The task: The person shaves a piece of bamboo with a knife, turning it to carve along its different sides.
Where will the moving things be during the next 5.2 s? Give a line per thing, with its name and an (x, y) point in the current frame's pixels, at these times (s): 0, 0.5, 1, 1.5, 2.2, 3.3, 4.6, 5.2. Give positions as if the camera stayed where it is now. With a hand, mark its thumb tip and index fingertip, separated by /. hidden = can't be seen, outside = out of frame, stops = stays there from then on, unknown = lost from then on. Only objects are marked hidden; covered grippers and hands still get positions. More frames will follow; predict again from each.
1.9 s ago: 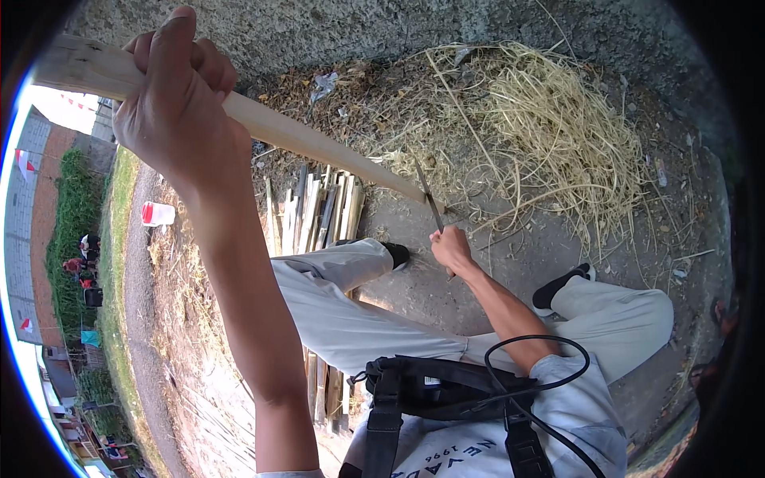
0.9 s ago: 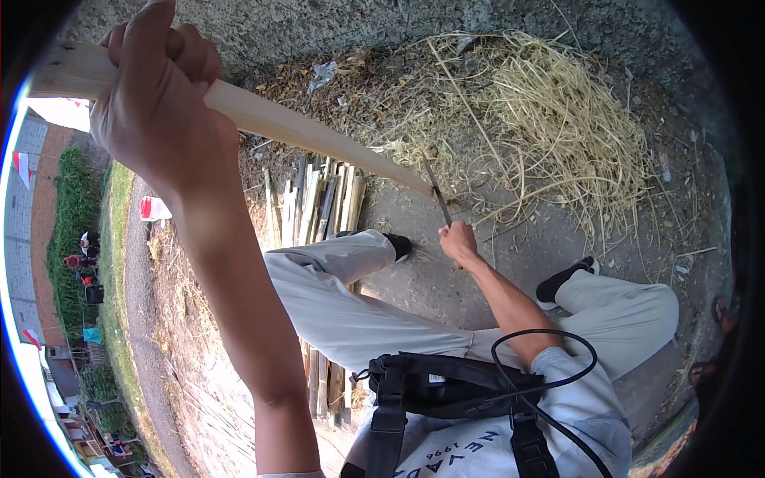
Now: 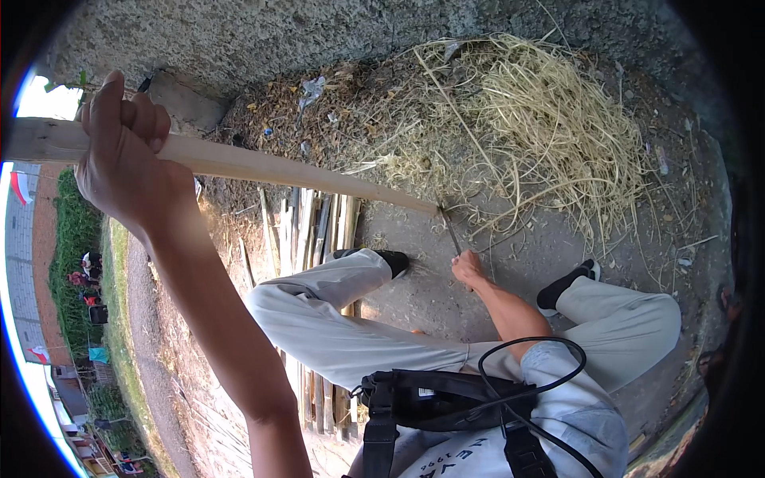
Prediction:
long pale bamboo strip: (273, 170) (267, 174) (262, 174) (259, 185) (255, 173) (252, 164) (256, 178) (255, 177)
long-bladed knife: (452, 233) (432, 221) (445, 220) (452, 239) (450, 222) (459, 232) (452, 232) (456, 225)
left hand: (119, 77)/(122, 103) (109, 100)/(113, 115) (105, 100)/(113, 108) (102, 115)/(110, 129) (121, 87)/(132, 97) (140, 63)/(138, 92) (134, 107)/(151, 122) (131, 105)/(141, 118)
right hand: (451, 258)/(456, 262) (443, 254)/(449, 258) (447, 252)/(452, 256) (452, 263)/(458, 267) (455, 255)/(460, 260) (465, 260)/(470, 266) (455, 260)/(460, 264) (464, 253)/(470, 253)

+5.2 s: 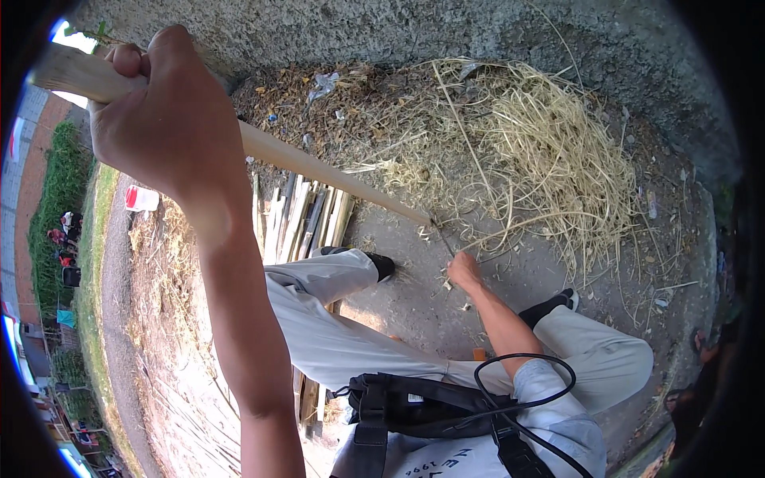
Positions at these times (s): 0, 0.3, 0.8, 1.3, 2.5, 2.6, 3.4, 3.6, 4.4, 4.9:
long pale bamboo strip: (285, 155) (304, 154) (302, 161) (305, 158) (265, 169) (269, 165) (287, 164) (291, 160) (281, 173) (272, 181)
long-bladed knife: (445, 239) (443, 242) (444, 251) (442, 249) (452, 222) (453, 220) (478, 186) (447, 250) (450, 206) (446, 238)
left hand: (172, 50)/(177, 66) (186, 25)/(193, 47) (181, 38)/(168, 45) (182, 40)/(192, 45) (148, 49)/(162, 97) (149, 41)/(163, 94) (118, 70)/(171, 83) (128, 60)/(188, 79) (112, 80)/(148, 109) (104, 99)/(135, 128)
right hand: (449, 267)/(455, 268) (446, 269)/(451, 271) (444, 280)/(446, 277) (444, 272)/(451, 279) (447, 259)/(452, 264) (448, 254)/(452, 259) (455, 226)/(455, 230) (446, 280)/(449, 283) (449, 239)/(455, 241) (447, 263)/(453, 267)

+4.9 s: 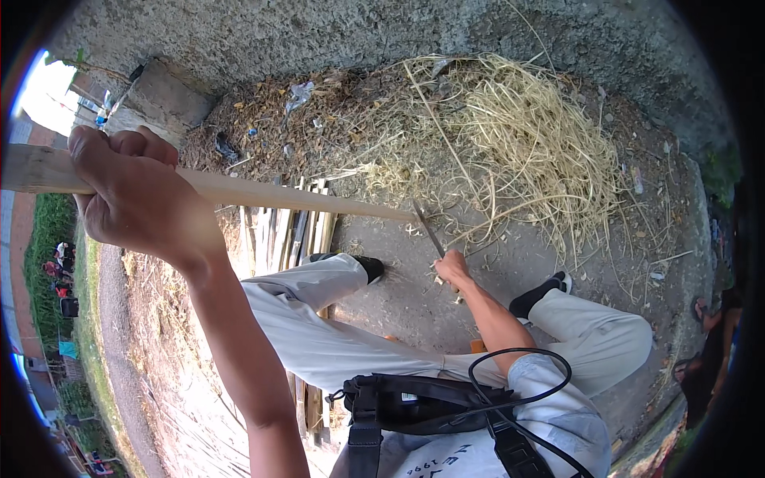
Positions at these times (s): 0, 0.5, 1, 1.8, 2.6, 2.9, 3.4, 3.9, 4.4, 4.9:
long pale bamboo strip: (245, 192) (253, 193) (254, 192) (215, 213) (258, 254) (270, 278) (276, 276) (283, 273) (279, 270) (283, 254)
long-bladed knife: (432, 234) (431, 243) (430, 194) (426, 214) (403, 224) (409, 226) (408, 235) (421, 232) (403, 242) (422, 234)
left hand: (89, 130)/(119, 155) (93, 129)/(124, 156) (94, 129)/(125, 153) (81, 182)/(107, 206) (82, 262)/(108, 290) (90, 313)/(88, 324) unknown
right hand: (435, 259)/(442, 263) (436, 275)/(439, 273) (422, 229)/(426, 230) (427, 231)/(434, 243) (418, 236)/(421, 252) (417, 234)/(422, 249) (415, 247)/(420, 259) (418, 247)/(422, 262) (422, 259)/(427, 276) (427, 251)/(432, 272)

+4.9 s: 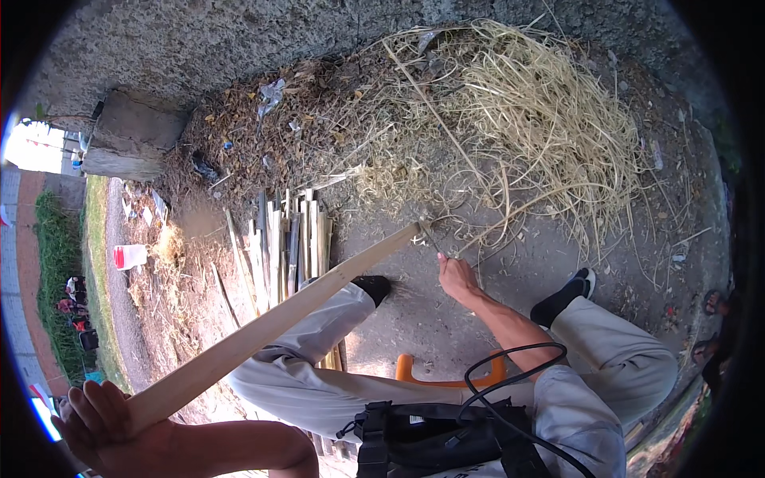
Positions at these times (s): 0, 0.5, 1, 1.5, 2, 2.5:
long-bladed knife: (429, 240) (427, 254) (435, 243) (443, 247) (427, 252) (444, 245)
right hand: (436, 262)/(444, 281) (444, 267)/(450, 286) (445, 267)/(452, 282) (448, 266)/(457, 280) (443, 284)/(450, 288) (450, 276)/(457, 280)

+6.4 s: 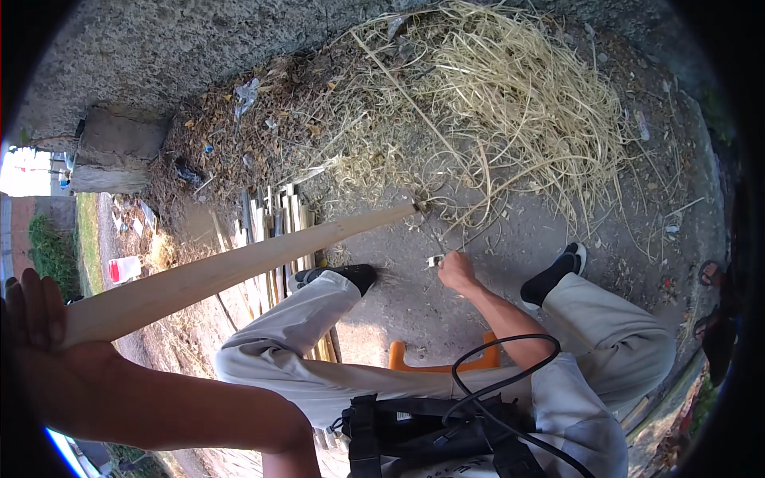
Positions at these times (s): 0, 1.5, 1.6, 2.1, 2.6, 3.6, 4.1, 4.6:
long pale bamboo strip: (233, 266) (230, 270) (228, 274) (232, 259) (211, 250) (180, 289) (208, 349) (231, 384)
long-bladed knife: (435, 234) (438, 239) (438, 242) (374, 239) (435, 240) (430, 230) (526, 163) (475, 277)
right hand: (440, 264)/(445, 269) (444, 275)/(451, 280) (439, 275)/(444, 282) (413, 275)/(416, 274) (440, 273)/(445, 276) (450, 249)/(465, 251) (525, 178)/(535, 179) (498, 281)/(509, 267)

